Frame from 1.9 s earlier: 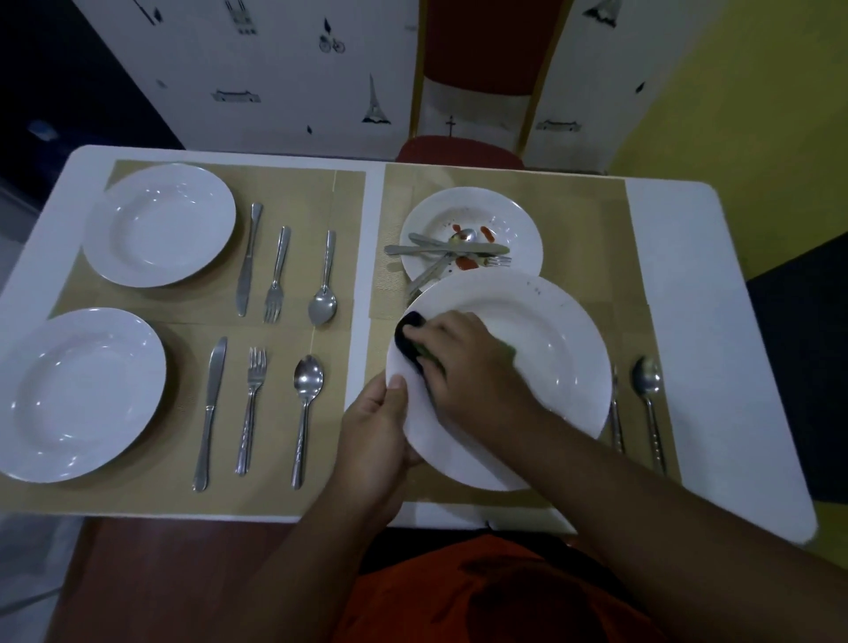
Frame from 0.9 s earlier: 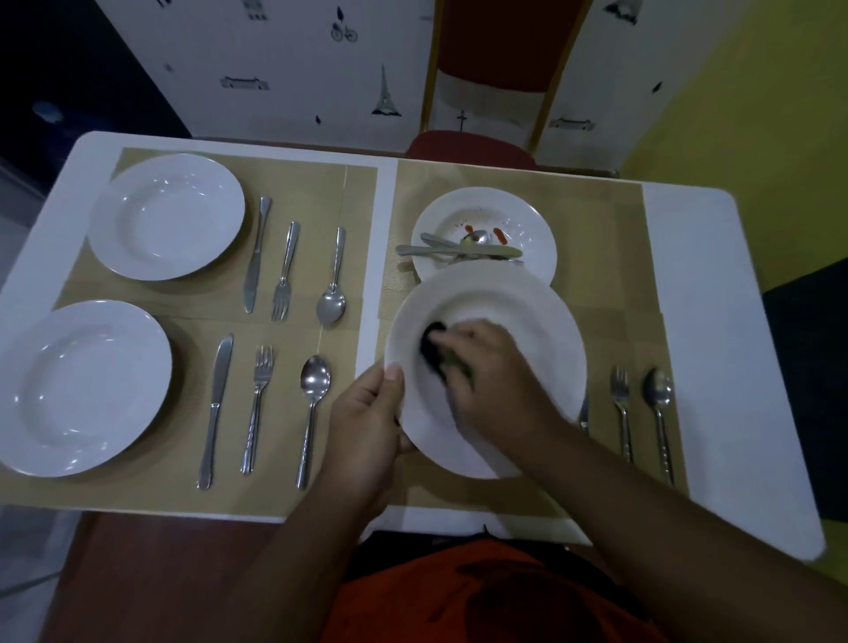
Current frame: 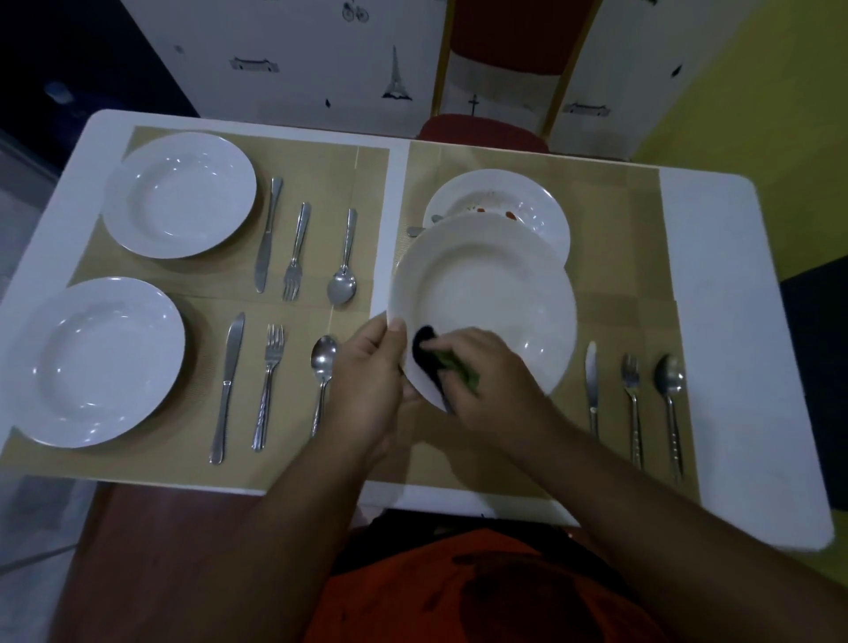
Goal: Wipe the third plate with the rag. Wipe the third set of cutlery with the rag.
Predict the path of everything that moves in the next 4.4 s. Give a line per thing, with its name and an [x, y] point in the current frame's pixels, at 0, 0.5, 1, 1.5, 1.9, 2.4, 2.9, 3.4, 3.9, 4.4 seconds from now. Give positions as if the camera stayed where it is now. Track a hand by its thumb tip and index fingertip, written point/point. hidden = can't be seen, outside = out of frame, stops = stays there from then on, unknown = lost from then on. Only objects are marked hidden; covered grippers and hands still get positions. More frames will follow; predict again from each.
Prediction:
white deep plate: [482, 313] [503, 370] [525, 405] [525, 406] [490, 393] [483, 399] stops
green and black rag: [437, 357] [465, 332] [457, 362] [459, 345] [511, 397] [511, 415] [507, 411] [551, 325] [537, 242] [523, 214]
silver table knife: [427, 229] [427, 229] [427, 229] [427, 229] [427, 229] [427, 229] [427, 229] [427, 229] [492, 216] [489, 202]
left hand: [397, 325]/[422, 317] [407, 369]/[428, 354] [432, 403]/[453, 389] [435, 404]/[453, 385] [413, 398]/[430, 385] [417, 394]/[416, 375] [467, 433]/[432, 382] [521, 349]/[489, 302] [464, 226]/[462, 222] [469, 220]/[475, 223]
right hand: [446, 372]/[424, 348] [479, 345]/[460, 317] [469, 373]/[450, 346] [472, 354]/[456, 316] [525, 408]/[507, 379] [522, 419]/[501, 393] [520, 434]/[492, 395] [559, 339]/[538, 302] [547, 259]/[530, 211] [522, 229]/[521, 185]

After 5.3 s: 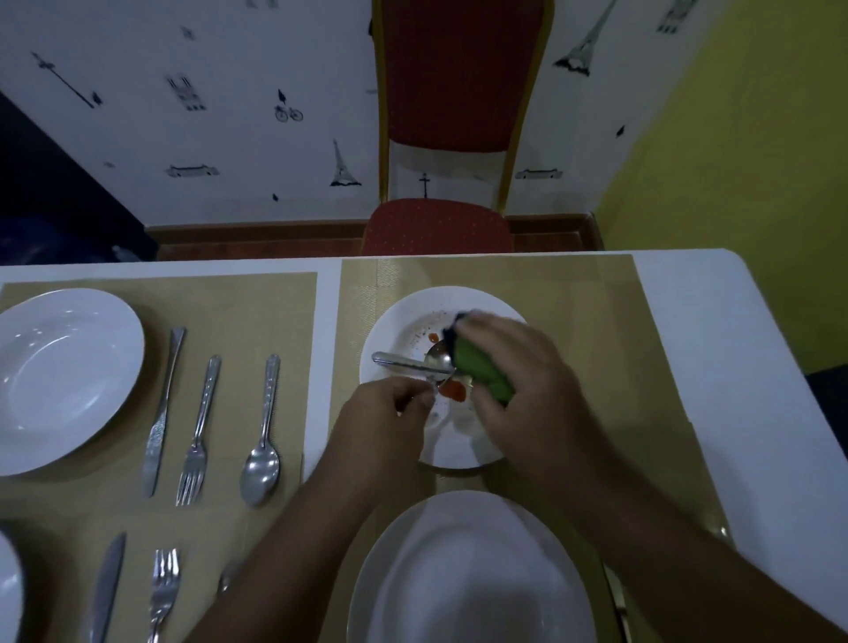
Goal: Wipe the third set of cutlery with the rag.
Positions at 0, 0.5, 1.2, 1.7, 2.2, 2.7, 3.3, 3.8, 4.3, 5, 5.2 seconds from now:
green and black rag: [477, 359] [515, 336] [579, 381] [679, 433] [648, 405] [628, 413] [621, 408] [554, 377] [484, 359] [469, 346] [427, 384]
silver table knife: [435, 386] [445, 396] [489, 392] [609, 456] [593, 391] [580, 377] stops
silver fork: [432, 367] [432, 367] [432, 367] [432, 367] [432, 367] [432, 367] [432, 367] [432, 367] [419, 362] [406, 391] [401, 404]
left hand: [426, 389]/[441, 383] [426, 411]/[440, 413] [488, 402]/[492, 404] [625, 443]/[611, 419] [598, 377]/[587, 365] [605, 427]/[593, 375] [601, 421]/[582, 371] [458, 411]/[447, 386] [414, 357]/[408, 351] [384, 399]/[412, 405] [385, 402]/[410, 399]
right hand: [481, 385]/[466, 321] [525, 351]/[508, 297] [578, 395]/[566, 342] [678, 448]/[671, 389] [656, 414]/[646, 364] [623, 424]/[629, 373] [623, 429]/[624, 374] [560, 402]/[554, 337] [487, 379]/[475, 326] [480, 367]/[469, 311] [448, 407]/[417, 354]

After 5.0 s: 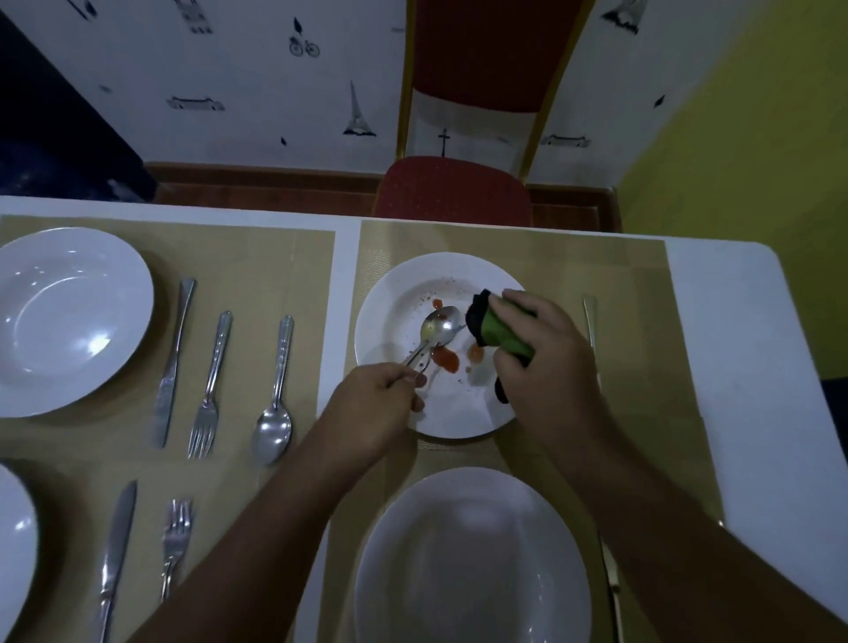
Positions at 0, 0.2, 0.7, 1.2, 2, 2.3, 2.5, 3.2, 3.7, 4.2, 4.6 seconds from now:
green and black rag: [496, 327] [451, 363] [459, 356] [534, 357] [688, 387] [699, 392] [700, 388] [688, 387] [712, 377] [555, 349] [496, 342]
silver fork: [427, 367] [421, 380] [420, 376] [437, 359] [605, 365] [644, 366] [653, 367] [646, 391] [644, 378] stops
left hand: [403, 374]/[431, 381] [404, 377]/[430, 375] [405, 371]/[422, 368] [441, 358]/[446, 369] [609, 357]/[633, 354] [666, 366]/[664, 351] [678, 358]/[669, 351] [652, 422]/[657, 367] [685, 386]/[660, 331] [479, 367]/[461, 332] [411, 355]/[395, 365]
right hand: [505, 349]/[499, 291] [469, 388]/[443, 332] [479, 383]/[452, 324] [541, 372]/[534, 316] [693, 403]/[688, 349] [705, 406]/[697, 357] [705, 403]/[699, 354] [697, 411]/[692, 359] [724, 402]/[727, 342] [577, 368]/[560, 306] [519, 366]/[498, 309]

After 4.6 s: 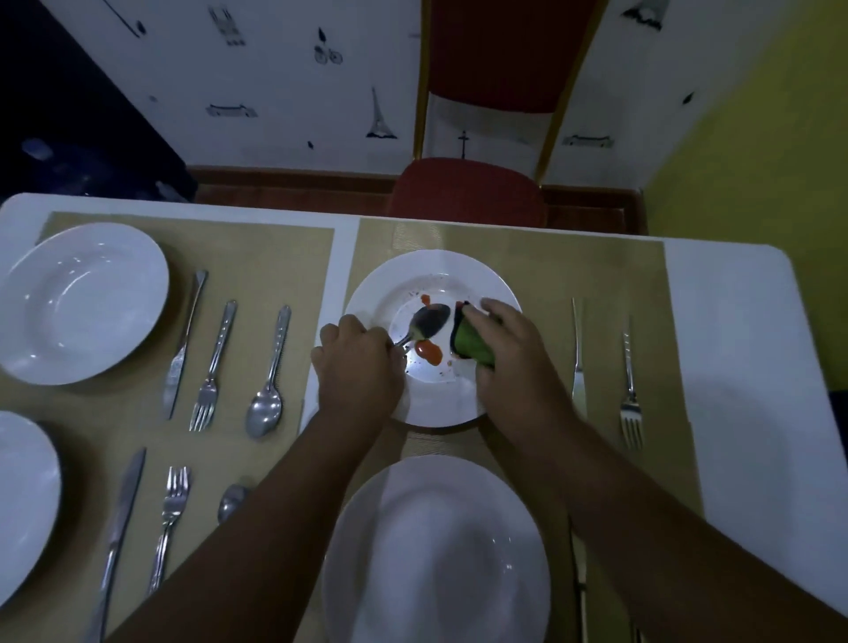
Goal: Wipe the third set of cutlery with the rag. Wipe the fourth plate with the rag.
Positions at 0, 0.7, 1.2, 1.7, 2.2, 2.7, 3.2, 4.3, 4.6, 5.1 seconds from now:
green and black rag: [469, 335] [451, 315] [489, 308] [490, 332] [652, 378] [736, 398] [736, 405] [740, 401] [703, 380] [462, 363]
silver spoon: [399, 345] [395, 355] [404, 358] [430, 384] [592, 409] [651, 396] [670, 395] stops
left hand: [392, 345]/[378, 354] [377, 354]/[393, 359] [387, 360]/[410, 374] [420, 386]/[436, 396] [604, 367]/[609, 389] [676, 375]/[670, 374] [683, 382]/[673, 341] [706, 425]/[686, 362] [657, 409]/[626, 344] [382, 382]/[320, 360]
right hand: [491, 359]/[472, 303] [475, 341]/[456, 277] [517, 328]/[497, 277] [509, 362]/[489, 313] [676, 408]/[664, 348] [763, 431]/[750, 371] [760, 432]/[749, 380] [754, 427]/[753, 377] [722, 410]/[716, 353] [496, 387]/[461, 341]

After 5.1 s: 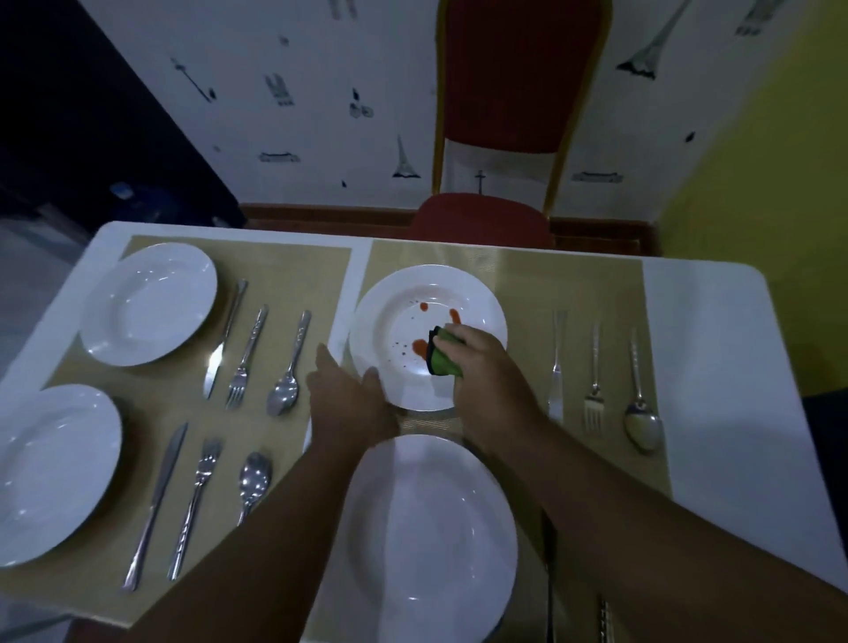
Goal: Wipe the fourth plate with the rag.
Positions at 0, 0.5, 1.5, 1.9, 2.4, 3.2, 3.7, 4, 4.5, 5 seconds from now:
green and black rag: [443, 353] [439, 364] [328, 625] [333, 528] [286, 622] [322, 642] [300, 641] [324, 533] [336, 477] [409, 435]
white deep plate: [428, 337] [421, 355] [431, 525] [439, 537] [418, 530] [387, 515] [387, 502] [434, 578] [424, 546] [425, 551]
left hand: [378, 369]/[329, 351] [366, 397]/[379, 359] [279, 551]/[319, 522] [281, 581]/[309, 564] [248, 576]/[289, 545] [229, 563]/[259, 545] [224, 552]/[260, 535] [259, 603]/[285, 552] [270, 595]/[280, 529] [277, 605]/[287, 529]
right hand: [470, 374]/[442, 334] [468, 394]/[438, 337] outside/[300, 570] [358, 547]/[332, 485] [298, 625]/[255, 590] outside/[302, 620] outside/[264, 613] [327, 529]/[312, 499] [342, 471]/[334, 427] [415, 419]/[408, 379]

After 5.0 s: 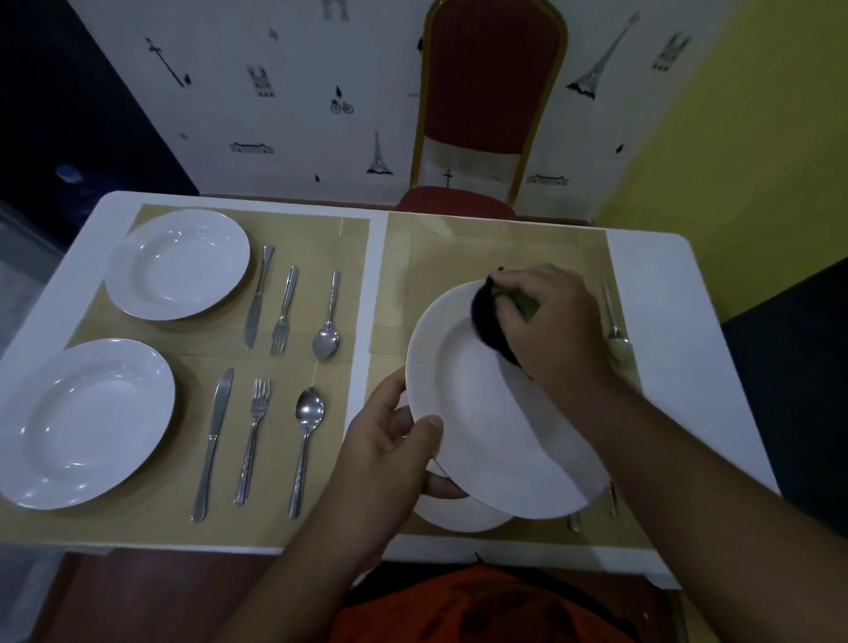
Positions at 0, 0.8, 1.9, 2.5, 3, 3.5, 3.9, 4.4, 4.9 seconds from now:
green and black rag: [500, 316] [440, 355] [490, 410] [545, 371] [564, 397] [573, 381] [570, 310] [482, 307] [459, 308]
white deep plate: [515, 398] [486, 391] [466, 349] [489, 361] [519, 363] [577, 334] [556, 327] [457, 281] [447, 280]
left hand: [434, 421]/[441, 364] [393, 422]/[405, 365] [376, 370]/[389, 330] [409, 379]/[422, 339] [450, 389]/[458, 350] [511, 363]/[517, 331] [504, 361]/[505, 328] [409, 299]/[409, 279] [420, 312]/[396, 278]
right hand: [505, 302]/[498, 274] [447, 357]/[427, 340] [493, 410]/[470, 390] [548, 369]/[530, 349] [561, 398]/[543, 383] [569, 386]/[550, 371] [573, 304]/[556, 292] [494, 301]/[475, 288] [463, 308]/[453, 303]

